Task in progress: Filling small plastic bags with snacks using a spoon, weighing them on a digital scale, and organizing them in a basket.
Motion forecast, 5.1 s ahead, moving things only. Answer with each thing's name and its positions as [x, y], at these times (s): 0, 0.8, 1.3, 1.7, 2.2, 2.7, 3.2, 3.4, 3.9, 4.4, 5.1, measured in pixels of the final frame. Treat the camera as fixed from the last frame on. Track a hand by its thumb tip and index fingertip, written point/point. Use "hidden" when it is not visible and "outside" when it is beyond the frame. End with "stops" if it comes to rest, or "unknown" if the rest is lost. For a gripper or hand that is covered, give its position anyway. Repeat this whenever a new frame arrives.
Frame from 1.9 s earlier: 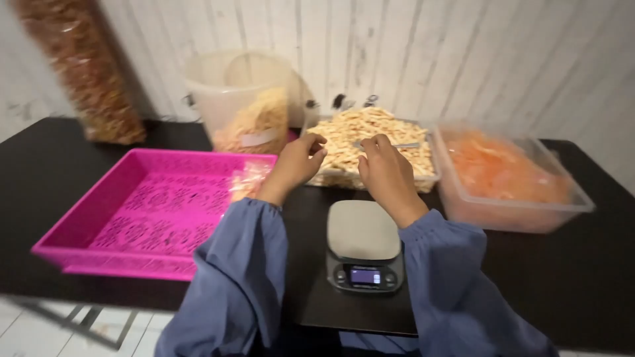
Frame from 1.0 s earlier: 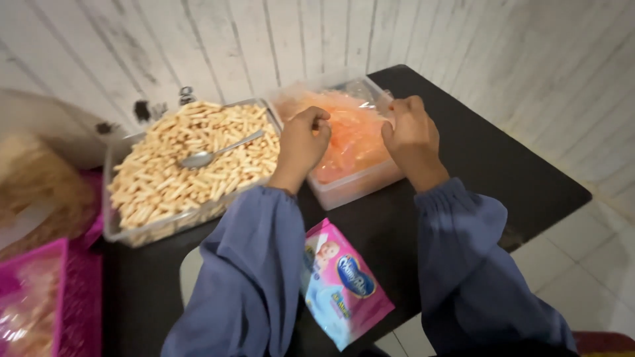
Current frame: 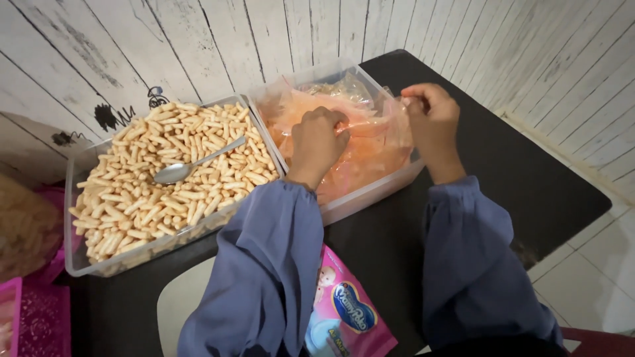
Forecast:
small clear zip bag: hidden hidden [335, 135] [302, 128] [219, 190] [158, 185] [108, 163] [109, 162] [134, 157] [120, 156] [130, 161]
large zip bag of orange-tinted bags: [357, 137] [356, 140] [357, 136] [347, 137] [324, 144] stops
left hand: [348, 133]/[345, 123] [372, 138]/[319, 82] [357, 138]/[339, 132] [306, 138]/[302, 137] [207, 184]/[205, 180] [149, 195]/[121, 172] [95, 170]/[63, 164] [86, 170]/[52, 164] [153, 179]/[130, 166] [150, 184]/[136, 169] [141, 179]/[138, 179]
right hand: [409, 101]/[404, 95] [409, 86]/[409, 78] [408, 94]/[409, 87] [402, 109]/[398, 102] [307, 126]/[306, 111] [179, 186]/[172, 159] [134, 165]/[141, 161] [134, 157]/[140, 155] [143, 163]/[149, 162] [120, 173]/[135, 172] [159, 158]/[160, 155]

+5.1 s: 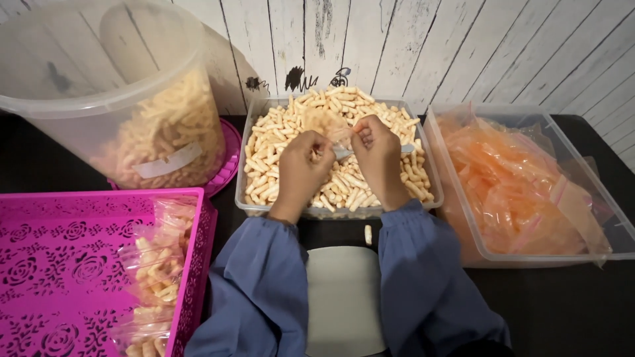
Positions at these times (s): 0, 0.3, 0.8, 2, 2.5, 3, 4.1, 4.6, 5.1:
metal spoon: [349, 152] [349, 152] [364, 151] [375, 133] [352, 157] [351, 137] [369, 121] [350, 131] [335, 129]
small clear zip bag: [329, 129] [339, 143] [309, 133] [274, 120] [268, 122] [288, 134] [300, 140] [307, 151] [296, 142]
left hand: [333, 149]/[329, 148] [345, 170]/[335, 113] [327, 147]/[308, 121] [294, 121]/[274, 114] [290, 119]/[268, 114] [313, 134]/[286, 120] [325, 150]/[298, 120] [329, 163]/[310, 129] [308, 155]/[290, 131]
right hand: [350, 135]/[353, 134] [344, 136]/[343, 131] [388, 138]/[406, 123] [432, 90]/[423, 113] [381, 121]/[384, 136] [382, 121]/[382, 127] [425, 97]/[409, 109] [380, 104]/[374, 117] [369, 113]/[357, 119]

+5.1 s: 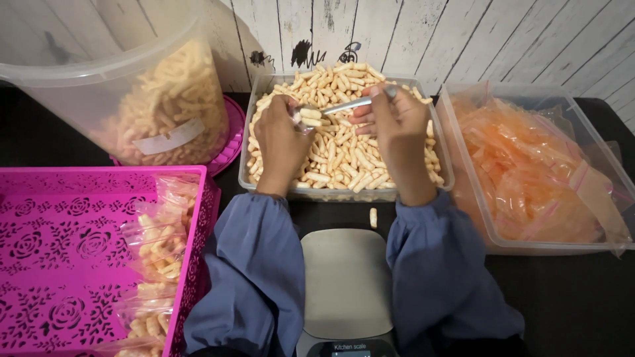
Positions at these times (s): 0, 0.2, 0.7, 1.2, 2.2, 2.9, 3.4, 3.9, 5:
metal spoon: [343, 107] [338, 110] [334, 115] [392, 94] [391, 102] [358, 108] [374, 125] [390, 110] [380, 95]
small clear zip bag: [302, 121] [302, 122] [309, 119] [294, 109] [316, 120] [317, 126] [305, 115] [304, 115] [310, 115]
left hand: [314, 136]/[296, 109] [314, 133]/[297, 110] [330, 127]/[307, 105] [319, 113]/[288, 98] [340, 136]/[318, 111] [337, 138]/[318, 114] [330, 125]/[305, 104] [326, 124]/[302, 103] [334, 128]/[303, 100]
right hand: [381, 89]/[368, 96] [368, 94]/[356, 100] [354, 102]/[344, 107] [447, 68]/[423, 77] [454, 80]/[437, 88] [403, 82]/[390, 91] [406, 103]/[394, 113] [436, 96]/[423, 102] [438, 74]/[419, 80]

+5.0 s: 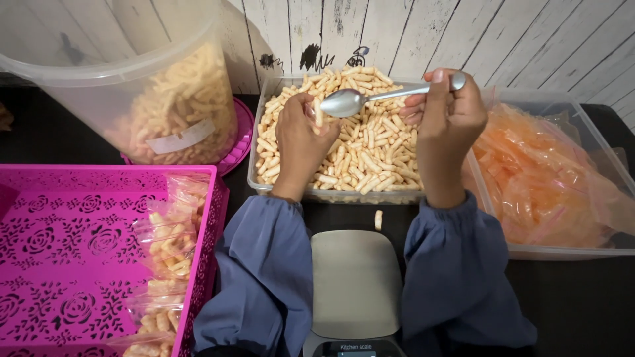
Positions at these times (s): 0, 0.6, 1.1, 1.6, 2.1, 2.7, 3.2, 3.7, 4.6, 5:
metal spoon: [387, 95] [396, 91] [367, 105] [377, 127] hidden hidden [368, 138] stops
small clear zip bag: [316, 115] [319, 114] [318, 118] [309, 115] [341, 126] [357, 204] [352, 252] [347, 256] stops
left hand: [340, 128]/[310, 100] [344, 127]/[314, 100] [343, 128]/[317, 101] [338, 116]/[305, 94] [368, 136]/[335, 101] [360, 177]/[351, 170] [345, 227]/[340, 222] [345, 253]/[332, 221] [269, 227]/[271, 223] [270, 228]/[271, 224]
right hand: [445, 75]/[426, 81] [460, 75]/[438, 77] [413, 87]/[398, 92] [415, 107]/[420, 107] [348, 147]/[346, 120] [362, 169]/[357, 161] [369, 225]/[367, 212] [362, 228]/[360, 217] [394, 229]/[390, 225] [393, 231]/[390, 228]

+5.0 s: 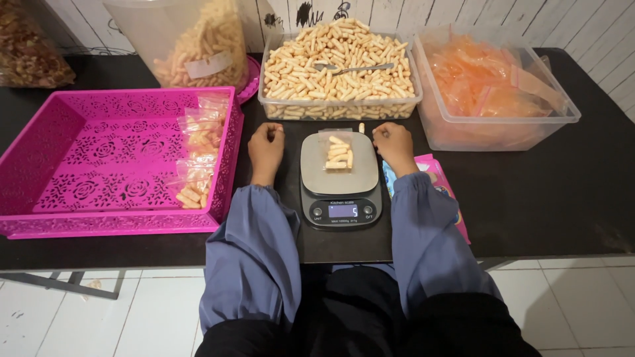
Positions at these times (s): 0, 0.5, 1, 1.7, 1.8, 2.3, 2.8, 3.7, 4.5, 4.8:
small clear zip bag: [338, 152] [338, 152] [331, 141] [327, 128] [319, 124] [196, 108] [161, 103] [191, 105] [183, 105] [183, 105]
left hand: [279, 130]/[280, 129] [290, 129]/[292, 127] [325, 115]/[317, 110] [318, 99]/[314, 101] [310, 95]/[307, 96] [166, 82]/[168, 79] [142, 78]/[147, 74] [191, 107]/[184, 102] [237, 60]/[237, 55] [317, 51]/[318, 44]
right hand: [375, 134]/[373, 134] [353, 128]/[356, 129] [345, 113]/[343, 116] [336, 96]/[336, 101] [330, 92]/[329, 97] [199, 76]/[203, 80] [176, 85]/[170, 81] [204, 93]/[204, 88] [250, 64]/[258, 63] [345, 51]/[354, 50]

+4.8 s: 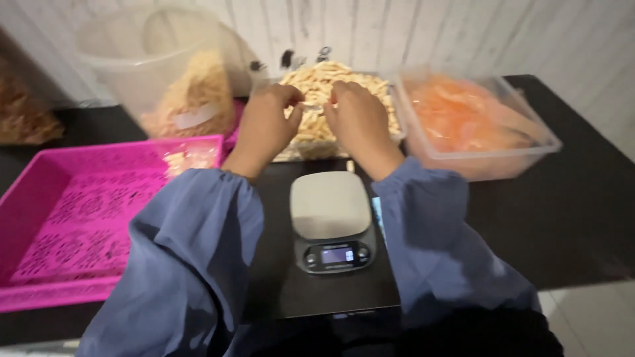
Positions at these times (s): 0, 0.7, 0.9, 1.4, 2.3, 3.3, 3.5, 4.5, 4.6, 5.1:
small clear zip bag: hidden hidden hidden hidden hidden hidden [494, 87] [449, 69] [449, 71] [394, 72]
large zip bag of orange-tinted bags: [468, 117] [468, 117] [457, 132] [443, 140] [459, 127] [485, 109] [491, 108] [478, 91] stops
left hand: [301, 107]/[302, 101] [474, 106]/[475, 102] [465, 97]/[467, 94] [461, 118]/[467, 90] [449, 91]/[456, 87] [507, 93]/[484, 81] [501, 95]/[489, 89] [459, 84]/[447, 84] [452, 85]/[442, 84] [386, 78]/[384, 76]
right hand: [328, 106]/[337, 105] [515, 142]/[528, 116] [533, 108]/[532, 113] [490, 103]/[496, 100] [501, 81]/[496, 82] [527, 73]/[516, 86] [525, 68]/[512, 90] [459, 91]/[461, 70] [465, 83]/[459, 76] [503, 91]/[521, 72]

